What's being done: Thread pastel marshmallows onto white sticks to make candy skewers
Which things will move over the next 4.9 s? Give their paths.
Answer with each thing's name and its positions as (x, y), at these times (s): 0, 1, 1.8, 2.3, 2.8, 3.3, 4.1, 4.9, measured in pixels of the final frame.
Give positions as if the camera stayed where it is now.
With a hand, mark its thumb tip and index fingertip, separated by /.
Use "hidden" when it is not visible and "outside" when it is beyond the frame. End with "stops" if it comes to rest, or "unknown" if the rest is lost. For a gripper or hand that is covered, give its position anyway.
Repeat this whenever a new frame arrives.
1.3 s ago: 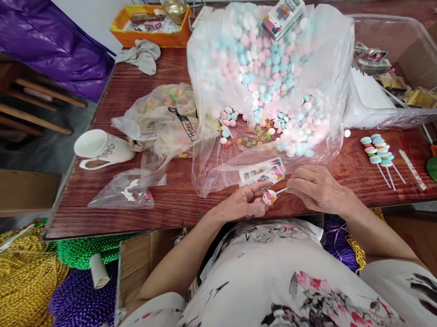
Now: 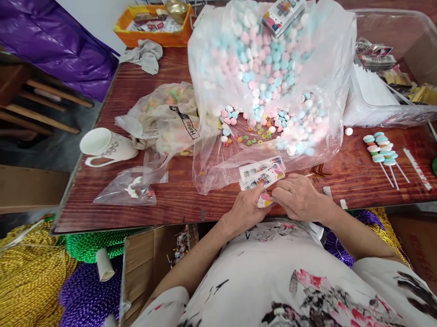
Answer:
marshmallow skewer in printed wrapper: (265, 199) (268, 193) (256, 190) (253, 185) (250, 198) (242, 210) (250, 216) (256, 194)
left hand: (271, 205)/(267, 202) (268, 201)/(269, 194) (259, 195)/(257, 189) (251, 190)/(251, 184) (254, 192)/(260, 197) (257, 195)/(252, 206) (268, 205)/(260, 215) (267, 191)/(267, 192)
right hand: (277, 197)/(279, 201) (275, 196)/(273, 196) (269, 205)/(260, 196) (269, 213)/(272, 205) (259, 188)/(255, 191) (265, 191)/(255, 189) (275, 207)/(265, 204) (295, 183)/(291, 185)

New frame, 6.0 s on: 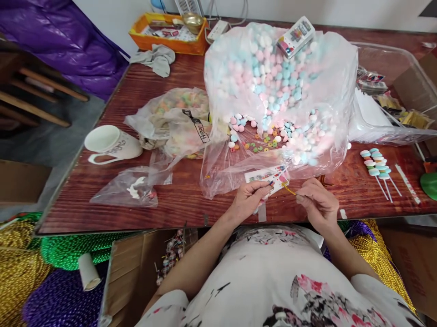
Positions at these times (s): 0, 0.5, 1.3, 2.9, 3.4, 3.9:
marshmallow skewer in printed wrapper: (265, 194) (265, 197) (244, 226) (238, 209) hidden hidden
gold twist tie: (290, 191) (268, 186) (262, 212) (238, 198) hidden hidden
left hand: (275, 188)/(274, 191) (271, 192)/(265, 203) (264, 225)/(263, 225) (243, 214)/(248, 195) unknown
right hand: (296, 197)/(291, 200) (276, 192)/(270, 181) (272, 224)/(273, 227) (238, 207)/(243, 207) (229, 236)/(231, 233) (376, 178)/(376, 179)

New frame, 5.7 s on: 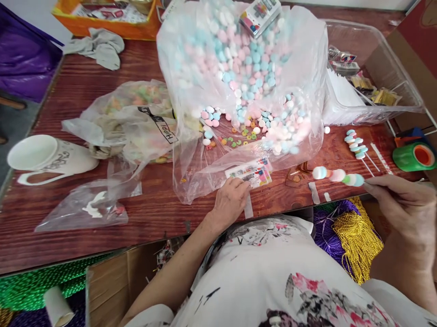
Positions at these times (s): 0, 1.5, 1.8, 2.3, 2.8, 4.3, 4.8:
pastel marshmallow skewer: (337, 176) (278, 186) (277, 191) (275, 193) (266, 196) (253, 196) (248, 201)
printed clear candy wrapper: (251, 179) (255, 182) (255, 182) (255, 184) (256, 193) (253, 193) (251, 196)
left hand: (247, 189)/(251, 188) (250, 190)/(245, 196) (251, 192)/(247, 197) (250, 194)/(249, 199) (255, 195)/(257, 186) (256, 197)/(251, 198) (262, 197)/(266, 186)
right hand: (362, 187)/(362, 183) (304, 192)/(299, 193) (306, 200)/(300, 199) (306, 198)/(299, 197) (294, 201)/(287, 200) (264, 195)/(261, 197) (276, 183)/(268, 189)

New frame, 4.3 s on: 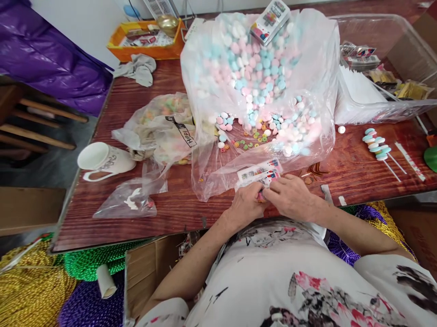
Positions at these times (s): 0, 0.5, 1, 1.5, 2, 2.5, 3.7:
pastel marshmallow skewer: (262, 195) (257, 200) (254, 197) (262, 209) (252, 229) (259, 197) (267, 199)
printed clear candy wrapper: (264, 193) (262, 195) (260, 187) (264, 201) (257, 226) (265, 193) (269, 195)
gold twist tie: hidden hidden hidden hidden hidden (308, 175) (272, 189)
left hand: (266, 197)/(261, 198) (270, 197)/(275, 186) (261, 178)/(261, 184) (269, 188)/(264, 199) (279, 221)/(265, 229) (267, 199)/(270, 201) (272, 193)/(269, 203)
right hand: (273, 195)/(271, 197) (285, 184)/(277, 189) (274, 170)/(268, 164) (268, 182)/(264, 187) (279, 212)/(280, 213) (298, 189)/(297, 188) (278, 195)/(281, 187)

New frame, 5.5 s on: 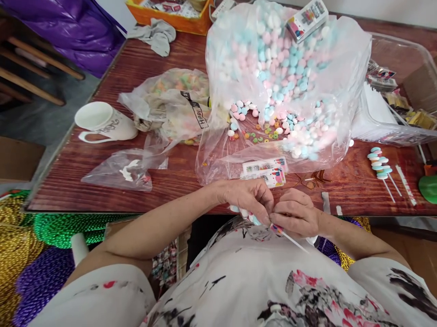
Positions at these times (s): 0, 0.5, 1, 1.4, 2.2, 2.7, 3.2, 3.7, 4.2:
pastel marshmallow skewer: (247, 214) (254, 198) (268, 179) (255, 187) hidden hidden hidden hidden hidden
pastel marshmallow skewer: (378, 165) (378, 165) (378, 165) (378, 165) (378, 165) (378, 165) (379, 160) (370, 180) (362, 179)
printed clear candy wrapper: (254, 218) (257, 202) (270, 181) (259, 181) hidden hidden hidden hidden hidden
printed clear candy wrapper: (266, 178) (266, 178) (266, 178) (266, 178) (266, 178) (267, 169) (273, 169) (271, 171) (269, 171)
gold twist tie: (271, 224) (266, 214) (264, 192) (262, 176) hidden hidden hidden hidden hidden
left hand: (270, 226)/(268, 223) (256, 207)/(251, 198) (262, 170)/(270, 166) (262, 188)/(270, 178) unknown
right hand: (276, 229)/(268, 223) (271, 212)/(271, 213) (262, 190)/(266, 195) (265, 180)/(263, 187) (265, 202)/(263, 204) (386, 183)/(385, 181) (398, 177)/(393, 179) (391, 179)/(388, 186) (377, 200)/(376, 193)

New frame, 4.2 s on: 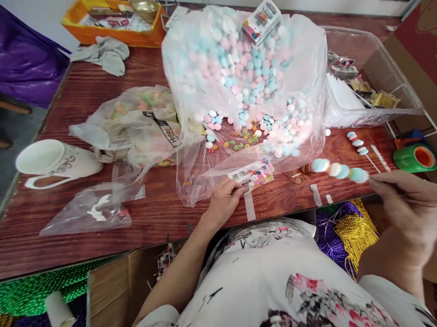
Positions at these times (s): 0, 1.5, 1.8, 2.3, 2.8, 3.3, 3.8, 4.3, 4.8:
pastel marshmallow skewer: (339, 170) (281, 185) (281, 189) (273, 191) (263, 188) (259, 186) (260, 198) (259, 196) (257, 200)
printed clear candy wrapper: (254, 178) (255, 181) (256, 180) (256, 186) (251, 187) (253, 186) (253, 197) (255, 196) (258, 194)
left hand: (245, 187)/(243, 191) (247, 191)/(243, 194) (248, 191)/(243, 194) (249, 195)/(248, 197) (255, 193)/(254, 187) (253, 197)/(248, 192) (256, 205)/(249, 200) (249, 196)/(249, 194) (264, 216)/(261, 178)
right hand: (357, 186)/(355, 181) (303, 194)/(300, 195) (302, 196)/(299, 197) (298, 193)/(293, 195) (292, 194)/(283, 192) (285, 180)/(282, 184) (279, 200)/(279, 201) (284, 196)/(281, 199) (267, 197)/(268, 199)

